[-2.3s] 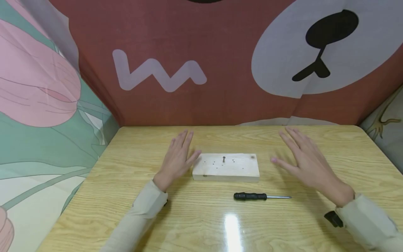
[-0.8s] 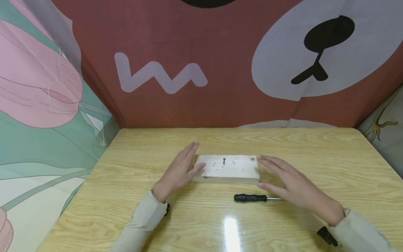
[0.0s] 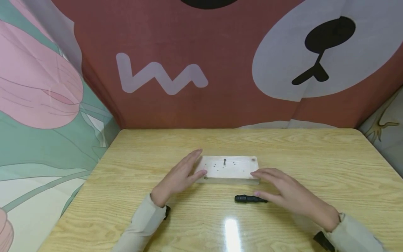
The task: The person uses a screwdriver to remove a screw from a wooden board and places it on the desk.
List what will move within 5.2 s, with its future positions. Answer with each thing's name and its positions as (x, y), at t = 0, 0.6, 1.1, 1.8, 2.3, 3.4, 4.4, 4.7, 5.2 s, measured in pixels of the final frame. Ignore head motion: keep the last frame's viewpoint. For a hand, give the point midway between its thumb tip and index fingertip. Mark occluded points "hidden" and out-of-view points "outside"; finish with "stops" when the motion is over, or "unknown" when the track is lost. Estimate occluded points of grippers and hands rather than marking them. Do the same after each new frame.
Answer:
black-handled screwdriver: (260, 200) (260, 200) (260, 200) (259, 199) (260, 199) (265, 166) (265, 152) (263, 149) (254, 142)
left hand: (206, 160) (207, 166) stops
right hand: (254, 184) (247, 191) (243, 199) (247, 202) (248, 202) (262, 165) (262, 150) (261, 147) (254, 140)

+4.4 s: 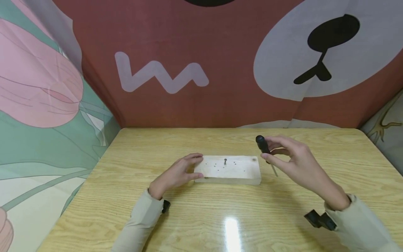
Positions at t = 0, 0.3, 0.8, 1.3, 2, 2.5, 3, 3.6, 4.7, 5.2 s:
black-handled screwdriver: (266, 152) (265, 149) (256, 142) (246, 138) (233, 139) (228, 140) stops
right hand: (264, 150) (263, 146) (255, 140) (247, 136) (234, 138) (229, 138) stops

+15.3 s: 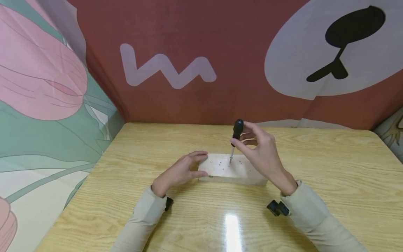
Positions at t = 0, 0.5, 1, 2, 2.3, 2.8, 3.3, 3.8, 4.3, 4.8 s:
black-handled screwdriver: (236, 136) (237, 137) (237, 137) (239, 136) (241, 135) (247, 138) (259, 139) (267, 142) (274, 145) (276, 147)
right hand: (235, 134) (236, 135) (236, 135) (237, 133) (238, 133) (245, 138) (258, 139) (265, 142) (273, 145) (275, 147)

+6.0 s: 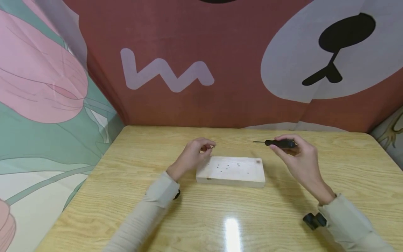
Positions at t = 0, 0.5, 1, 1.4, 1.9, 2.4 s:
black-handled screwdriver: (276, 143) (282, 143) (284, 146) (282, 149) (280, 152) (279, 154)
small metal screw: (212, 147) (205, 142) (202, 141) (201, 144) hidden hidden
left hand: (216, 149) (207, 144) (206, 142) (203, 144) (203, 147) (204, 148)
right hand: (276, 143) (282, 144) (284, 149) (281, 153) (279, 159) (279, 164)

